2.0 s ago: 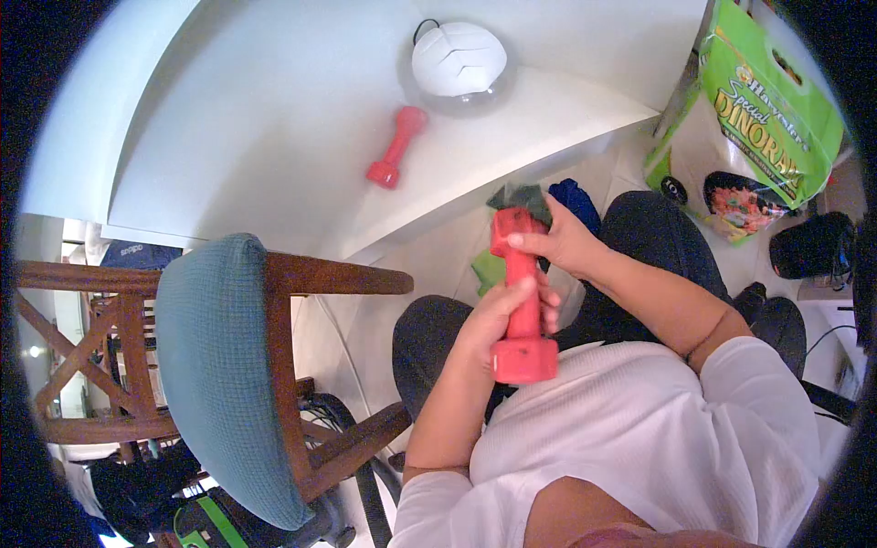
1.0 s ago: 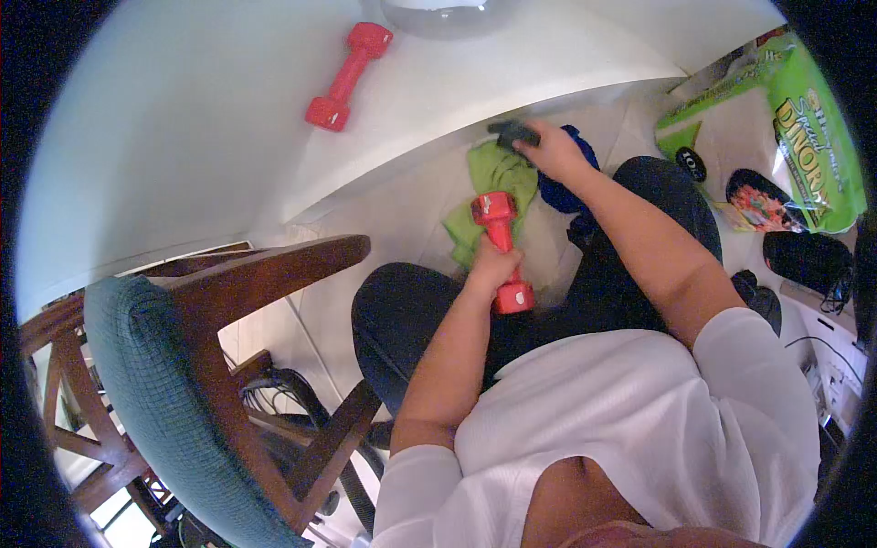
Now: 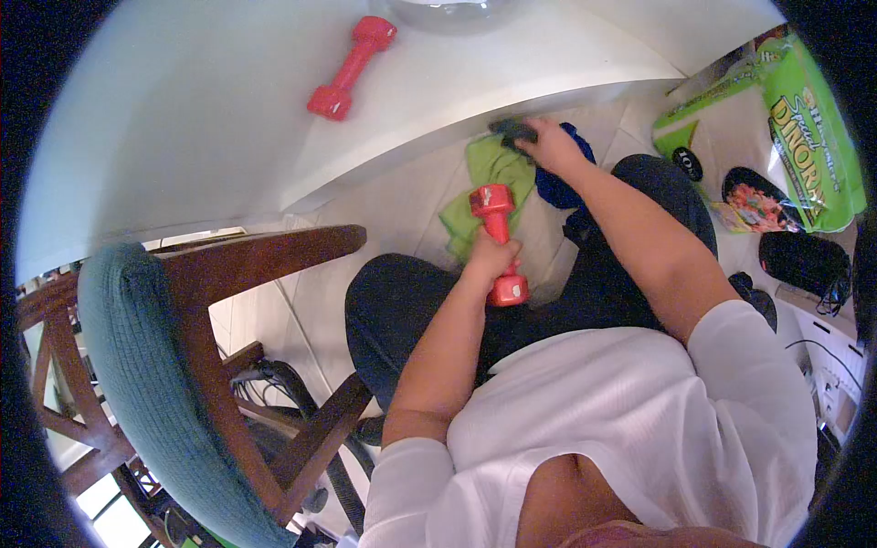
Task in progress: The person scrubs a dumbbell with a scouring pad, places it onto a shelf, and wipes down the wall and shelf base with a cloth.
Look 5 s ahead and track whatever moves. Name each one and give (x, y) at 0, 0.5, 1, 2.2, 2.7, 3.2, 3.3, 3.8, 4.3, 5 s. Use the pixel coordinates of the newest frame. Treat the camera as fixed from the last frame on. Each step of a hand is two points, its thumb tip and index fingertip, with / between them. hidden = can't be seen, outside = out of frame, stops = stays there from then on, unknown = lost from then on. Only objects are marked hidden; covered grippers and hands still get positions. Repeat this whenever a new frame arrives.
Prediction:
dark green scouring pad: (513, 132) (506, 148) (487, 187) (504, 153) (484, 179) (491, 182) (489, 174) (481, 183) (474, 194) (464, 184)
right hand: (520, 140)/(524, 121) (530, 153)/(523, 138) (493, 202)/(498, 184) (507, 165)/(513, 155) (485, 193)/(493, 177) (496, 192)/(501, 178) (497, 183)/(505, 170) (498, 194)/(494, 174) (489, 200)/(489, 182) (477, 192)/(482, 177)

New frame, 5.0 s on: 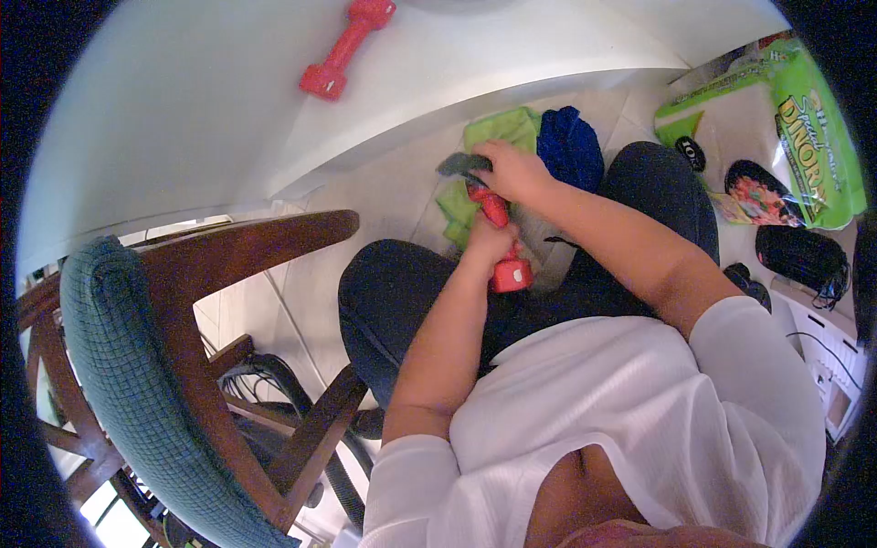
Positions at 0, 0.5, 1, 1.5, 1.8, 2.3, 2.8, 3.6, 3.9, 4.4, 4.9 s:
dark green scouring pad: (465, 166) (509, 137) (506, 153) (497, 145) (473, 175) (482, 151) (474, 142) (462, 189) (441, 167) (447, 192) (447, 198)
right hand: (478, 175)/(483, 160) (506, 154)/(509, 145) (508, 166)/(512, 155) (507, 155)/(507, 134) (488, 186)/(488, 164) (484, 166)/(491, 146) (475, 154)/(483, 139) (477, 195)/(471, 175) (458, 174)/(456, 156) (468, 196)/(459, 180) (471, 203)/(458, 183)

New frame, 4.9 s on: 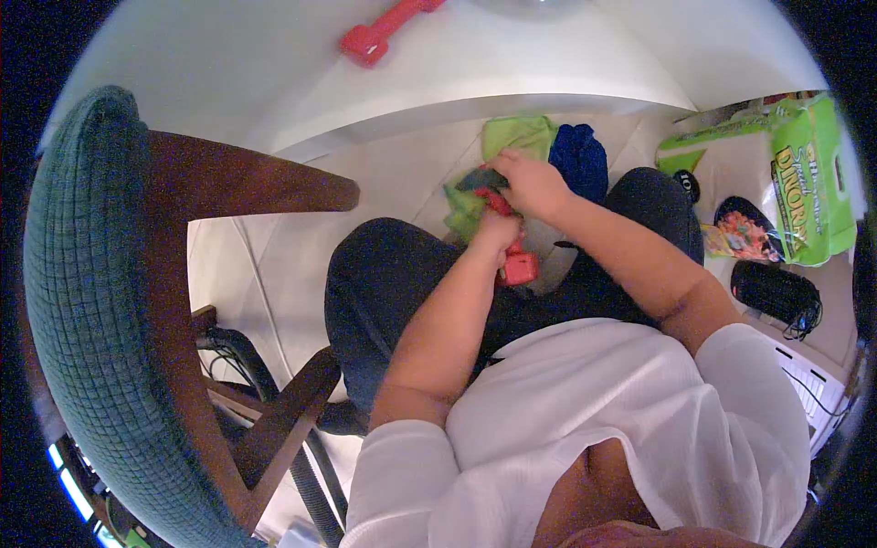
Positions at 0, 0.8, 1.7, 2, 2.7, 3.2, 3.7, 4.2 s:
dark green scouring pad: (481, 179) (473, 169) (474, 138) (499, 179) (496, 128) (486, 149) (486, 140) (494, 167)
right hand: (505, 189)/(495, 167) (500, 178)/(486, 158) (488, 148)/(487, 134) (507, 183)/(501, 163) (493, 146)/(502, 132) (487, 165)/(494, 146) (488, 153)/(494, 135) (500, 171)/(505, 150)

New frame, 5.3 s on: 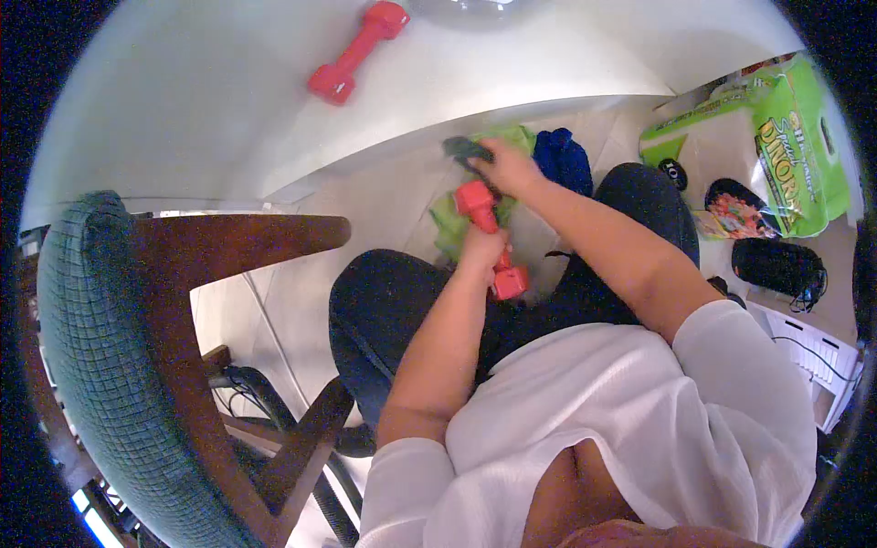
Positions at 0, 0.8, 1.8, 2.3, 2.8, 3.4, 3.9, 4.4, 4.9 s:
dark green scouring pad: (467, 151) (508, 138) (519, 131) (471, 172) (482, 180) (480, 177) (454, 165) (466, 179) (460, 180)
right hand: (475, 165)/(483, 149) (514, 146)/(521, 135) (520, 146)/(527, 133) (476, 184)/(483, 165) (480, 192)/(486, 173) (480, 186)/(484, 169) (459, 178)/(466, 158) (467, 191)/(474, 172) (467, 191)/(465, 172)

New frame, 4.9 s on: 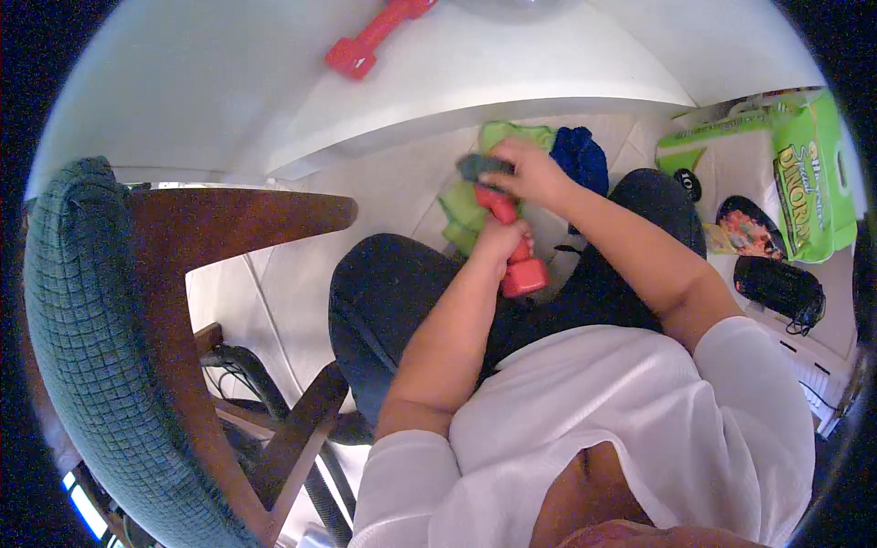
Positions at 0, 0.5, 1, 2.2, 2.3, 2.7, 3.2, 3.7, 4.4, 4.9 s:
dark green scouring pad: (484, 167) (471, 169) (493, 164) (466, 154) (466, 149) (497, 179) (500, 130) (542, 128) (541, 218) (521, 147)
right hand: (491, 179)/(490, 159) (478, 177)/(480, 167) (494, 176)/(495, 158) (472, 168)/(478, 154) (470, 163)/(477, 148) (500, 181)/(502, 159) (504, 146)/(506, 131) (537, 135)/(536, 131) (528, 236)/(516, 242) (531, 158)/(533, 141)

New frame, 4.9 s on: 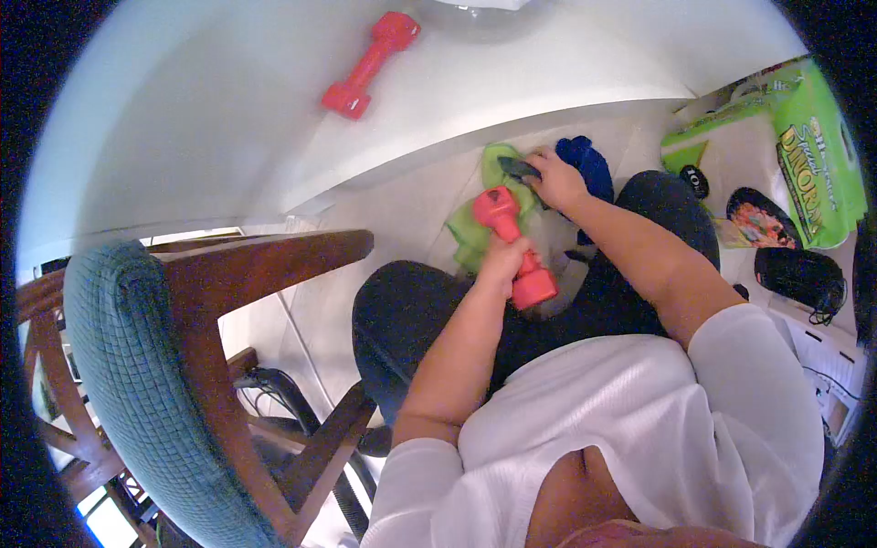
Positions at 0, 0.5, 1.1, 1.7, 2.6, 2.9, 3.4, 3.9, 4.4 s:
dark green scouring pad: (518, 169) (529, 157) (489, 182) (499, 185) (492, 164) (482, 190) (471, 160) (486, 171) (494, 185)
right hand: (528, 178)/(529, 161) (533, 163)/(537, 150) (492, 192)/(499, 177) (496, 201)/(503, 187) (489, 175)/(500, 160) (489, 204)/(496, 191) (480, 170)/(491, 158) (488, 185)/(499, 171) (499, 201)/(507, 186)

